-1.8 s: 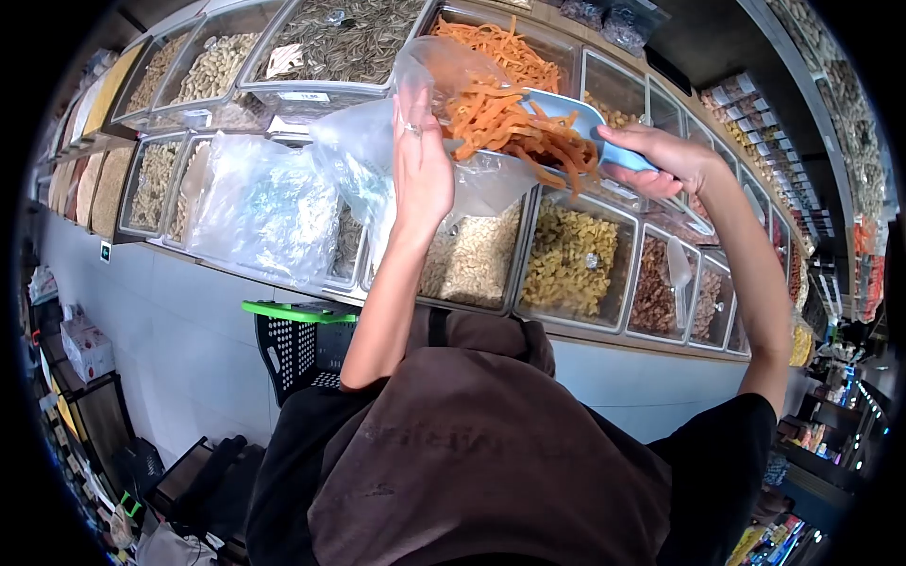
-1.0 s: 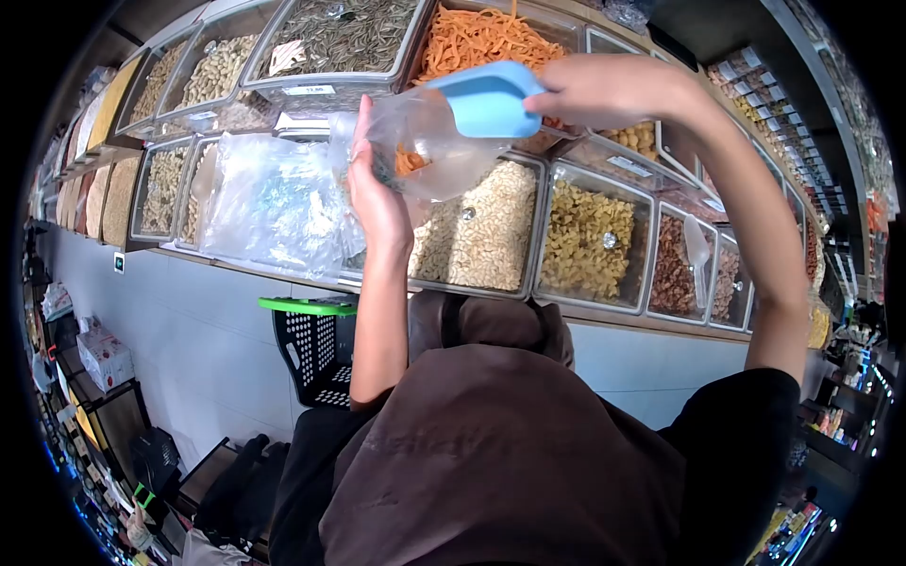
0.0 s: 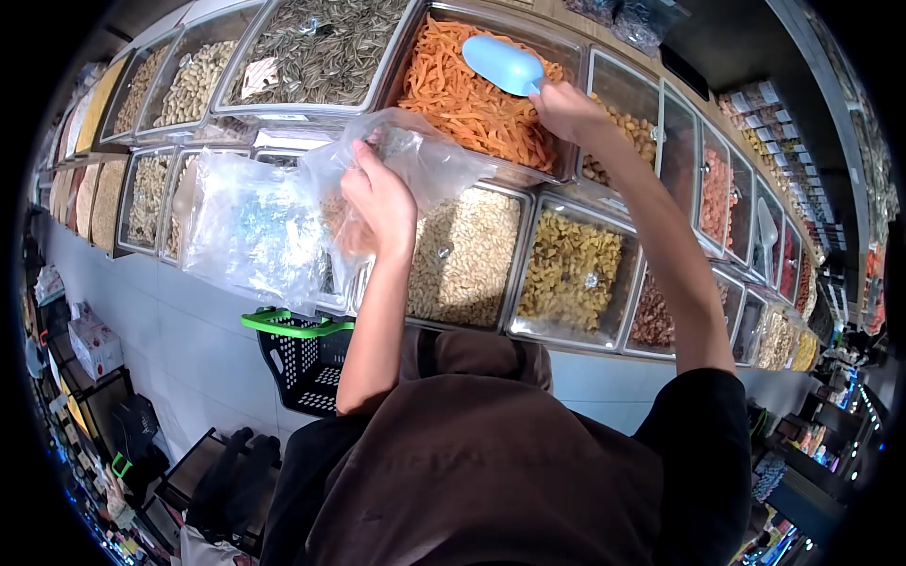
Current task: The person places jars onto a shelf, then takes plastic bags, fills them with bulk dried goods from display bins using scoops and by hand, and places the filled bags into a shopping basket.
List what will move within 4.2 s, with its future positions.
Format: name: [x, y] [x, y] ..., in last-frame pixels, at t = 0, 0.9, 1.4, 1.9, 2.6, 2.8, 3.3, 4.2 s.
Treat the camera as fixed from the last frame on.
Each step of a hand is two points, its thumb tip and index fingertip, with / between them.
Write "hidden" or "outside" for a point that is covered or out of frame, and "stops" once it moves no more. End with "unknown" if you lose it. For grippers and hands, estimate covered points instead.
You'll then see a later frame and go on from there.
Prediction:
light blue plastic scoop: [504, 65] [486, 55] [486, 73] [485, 77] [505, 74] [522, 81] [547, 91] [391, 221]
clear plastic bag with orange strips: [385, 177] [369, 161] [381, 149] [387, 141] [409, 156] [414, 178] [402, 205] [363, 229]
left hand: [355, 140]/[385, 154] [396, 76]/[419, 91] [419, 87]/[433, 81] [434, 70]/[447, 83] [415, 83]/[453, 98] [357, 130]/[381, 137] [352, 173]/[379, 164] [299, 201]/[319, 157]
right hand: [539, 98]/[550, 103] [521, 96]/[532, 94] [513, 115]/[519, 117] [498, 120]/[510, 130] [517, 115]/[531, 128] [532, 114]/[545, 132] [579, 113]/[578, 162] [402, 243]/[432, 262]

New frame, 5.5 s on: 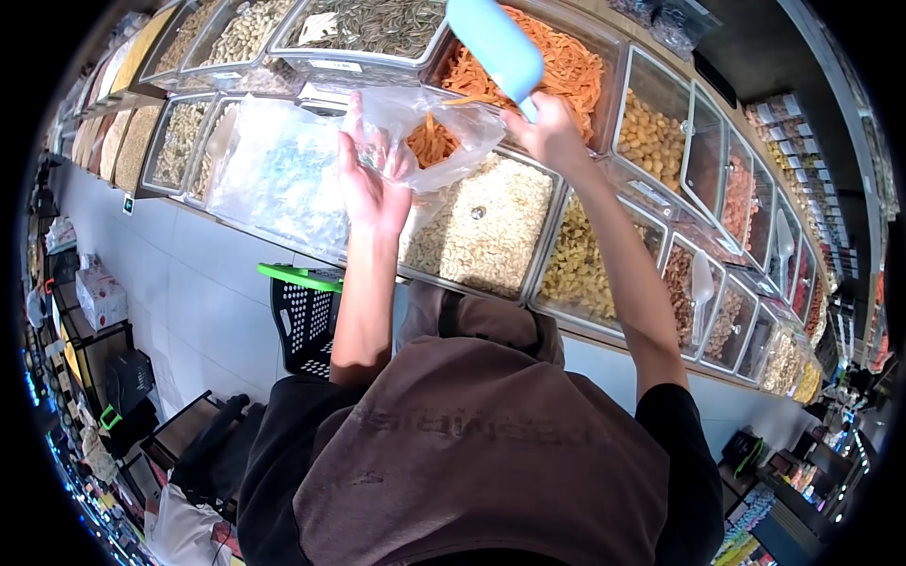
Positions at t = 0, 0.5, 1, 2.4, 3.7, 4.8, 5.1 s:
light blue plastic scoop: [498, 47] [507, 24] [521, 36] [654, 98] stops
clear plastic bag with orange strips: [422, 144] [421, 144] [417, 146] [422, 380] [425, 469] [336, 365] [339, 348]
left hand: [339, 131]/[358, 98] [342, 132]/[360, 99] [332, 139]/[352, 104] [374, 417]/[357, 342] [414, 483]/[414, 472] [355, 401]/[354, 392] [361, 377]/[362, 373]
right hand: [507, 114]/[517, 113] [477, 82]/[483, 73] [504, 94]/[508, 102] [423, 287]/[401, 276] [448, 409]/[446, 411] [363, 334]/[361, 332] [364, 324]/[366, 324]

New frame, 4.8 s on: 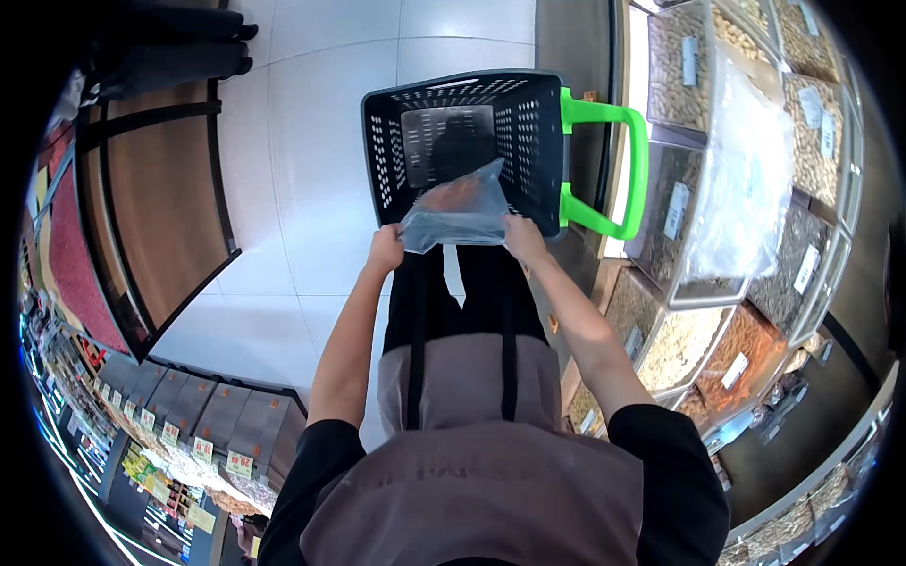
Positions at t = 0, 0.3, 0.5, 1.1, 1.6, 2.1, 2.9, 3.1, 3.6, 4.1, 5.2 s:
clear plastic bag with orange strips: [456, 209] [443, 177] [440, 173] outside stops
black shopping basket with green handle: [462, 153] [462, 153] [462, 153] [485, 167] [506, 223] [482, 264] [508, 223] [519, 184] [531, 33] outside hidden
left hand: [394, 239]/[401, 228] [400, 207]/[404, 203] [410, 210]/[409, 206] [635, 194]/[625, 193] [595, 283]/[581, 281] [488, 368]/[481, 357] [466, 324]/[458, 315] [473, 289]/[464, 281] [493, 154]/[478, 146] [494, 7]/[480, 7] outside
right hand: [510, 231]/[503, 221] [485, 197]/[482, 196] [481, 202]/[481, 199] [530, 325]/[534, 322] [591, 335]/[603, 324] [511, 362]/[514, 354] [500, 328]/[505, 319] [507, 292]/[514, 283] [532, 158]/[535, 151] [536, 18]/[542, 20] outside

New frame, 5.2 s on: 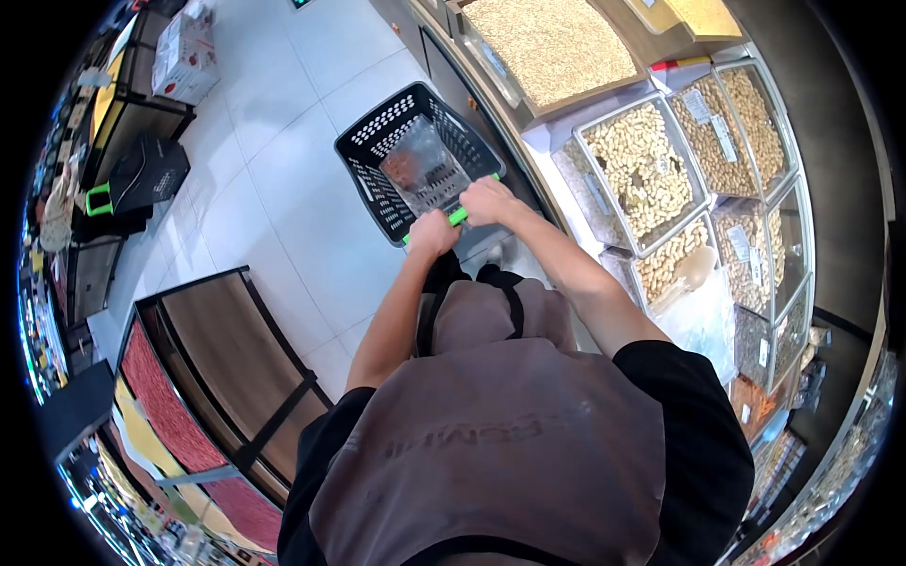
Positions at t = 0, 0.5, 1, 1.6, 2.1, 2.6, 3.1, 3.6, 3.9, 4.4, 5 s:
black shopping basket with green handle: [418, 163] [385, 103] [433, 126] [500, 160] [669, 217] stops
translucent white scoop: [691, 272] [691, 272] [691, 272] [691, 272] [706, 257] [798, 230] [787, 227] stops
large clear plastic bag: hidden hidden [699, 329] [699, 329] [699, 329] [699, 329] [699, 329] [699, 329] [686, 336] [719, 268] [670, 216]
clear plastic bag with bluish print: [704, 333] [704, 333] [704, 333] [704, 333] [704, 333] [704, 333] [704, 333] [699, 355] [720, 369] [716, 366] [700, 357]
left hand: [458, 228]/[440, 229] [472, 131]/[471, 145] [485, 86]/[492, 96] [492, 92]/[497, 108] [619, 229]/[609, 231] [644, 259]/[636, 258] [650, 255]/[642, 257] [692, 328]/[687, 325] [686, 318]/[678, 317] [725, 254]/[721, 255] [661, 177]/[659, 174]
right hand: [476, 217]/[477, 209] [449, 184]/[465, 168] [514, 213]/[523, 212] [654, 329]/[653, 331] [684, 286]/[689, 291] [786, 234]/[783, 244] [711, 342]/[707, 351] [687, 364]/[689, 364] [731, 419]/[729, 415] [717, 357]/[717, 357] [700, 347]/[710, 359]

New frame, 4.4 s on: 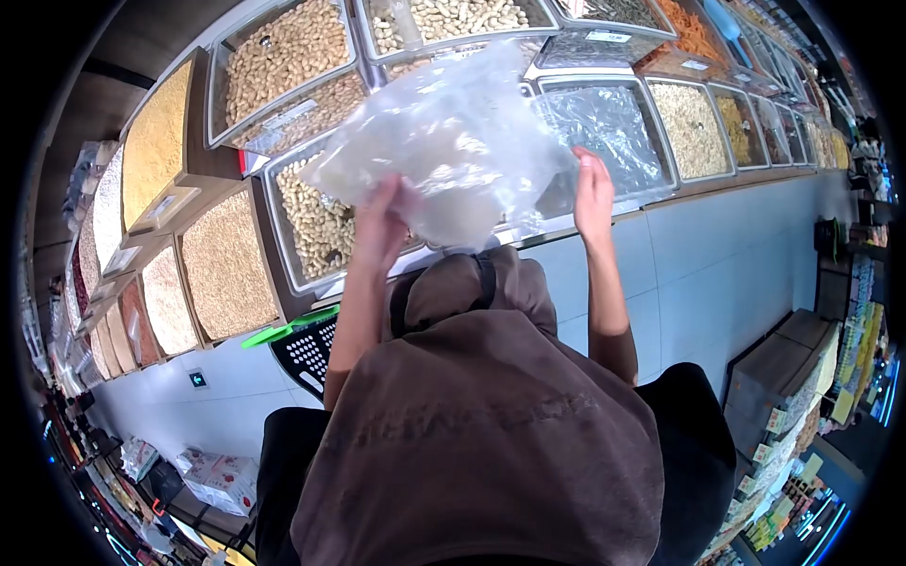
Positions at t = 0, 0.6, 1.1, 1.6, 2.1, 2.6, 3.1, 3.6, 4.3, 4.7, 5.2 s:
large clear plastic bag: [436, 149] [368, 215] [369, 232] [447, 221] [429, 275] [516, 330] [511, 337] [425, 393] [252, 365] [246, 331] [277, 300]
clear square bin lid with knob: [314, 219] [314, 219] [314, 219] [314, 219] [314, 219] [314, 219] [314, 219] [314, 219] [318, 202] [383, 220] [569, 144]
left hand: [391, 179]/[398, 177] [313, 252]/[316, 242] [321, 277]/[324, 279] [346, 272]/[350, 281] [337, 310]/[340, 307] [589, 373]/[581, 380] [485, 409]/[486, 421] [400, 446]/[413, 452] [246, 393]/[256, 401] [243, 362]/[253, 374] [269, 335]/[282, 347]
right hand: [568, 164]/[575, 152] [565, 155]/[590, 134] [451, 174]/[457, 181] [484, 227]/[532, 238] [459, 354]/[481, 353] [566, 395]/[587, 386] [586, 313]/[593, 319] [399, 347]/[410, 331] [313, 220]/[314, 203] [380, 233]/[387, 218] [579, 153]/[584, 141]

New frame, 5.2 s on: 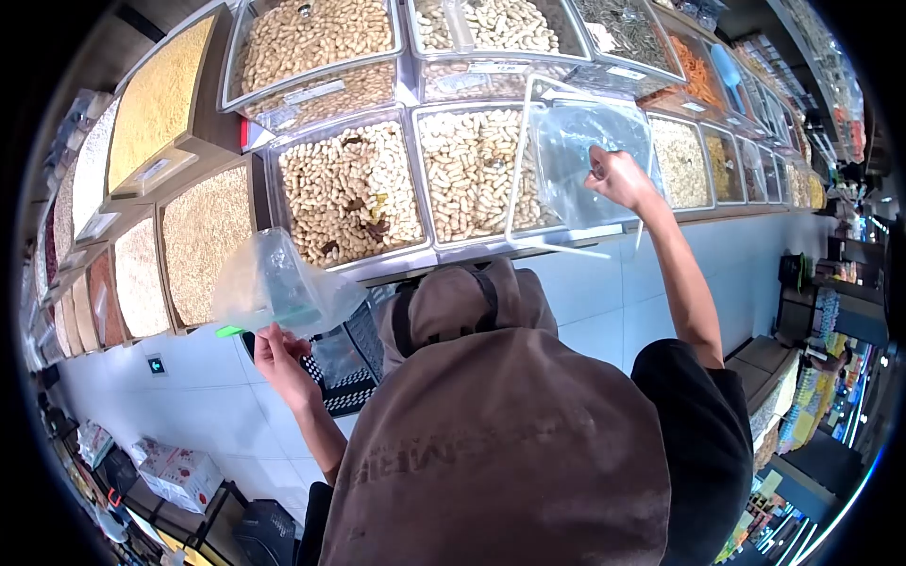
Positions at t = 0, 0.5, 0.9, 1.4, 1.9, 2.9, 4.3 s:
translucent white scoop: [454, 18] [454, 18] [454, 18] outside [398, 51] [346, 177] [303, 260]
large clear plastic bag: [283, 287] [322, 304] [323, 290] [294, 282] [273, 284] [258, 272] [283, 285]
clear square bin lid with knob: [583, 167] [567, 162] [551, 167] stops
left hand: [269, 324]/[282, 338] [305, 353]/[321, 360] [295, 340]/[311, 348] [285, 327]/[300, 339] [268, 306]/[280, 321] [261, 300]/[270, 311] [283, 295]/[292, 301]
right hand: [595, 177]/[600, 168] [574, 166]/[571, 154] [538, 143]/[545, 126] outside [418, 104]/[434, 92] [353, 192]/[380, 201] [321, 253]/[347, 230]

